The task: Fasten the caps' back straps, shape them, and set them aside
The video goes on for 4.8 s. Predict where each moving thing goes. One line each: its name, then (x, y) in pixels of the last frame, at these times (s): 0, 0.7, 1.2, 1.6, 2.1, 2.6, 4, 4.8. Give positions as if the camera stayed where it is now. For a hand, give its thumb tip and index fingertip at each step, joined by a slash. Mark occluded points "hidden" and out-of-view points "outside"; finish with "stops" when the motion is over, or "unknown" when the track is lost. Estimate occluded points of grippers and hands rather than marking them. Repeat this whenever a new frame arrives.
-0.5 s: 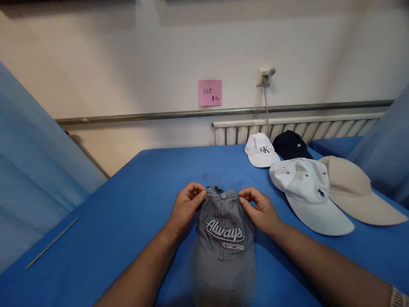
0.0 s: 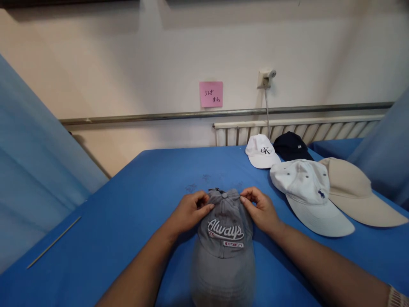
gray Always baseball cap: (224, 241) (224, 241) (223, 240) (224, 240) (224, 239) (224, 238) (223, 233) (257, 179)
left hand: (213, 207)/(207, 208) (212, 197)/(217, 190) (206, 190)/(208, 190) (211, 202)/(208, 203) (207, 197)/(205, 200) stops
right hand: (242, 198)/(241, 197) (240, 202)/(237, 202) (240, 201)/(238, 201) (240, 199)/(240, 198) (241, 196)/(242, 196) (244, 196)/(246, 202) (227, 201)/(231, 206) (258, 155)/(262, 158)

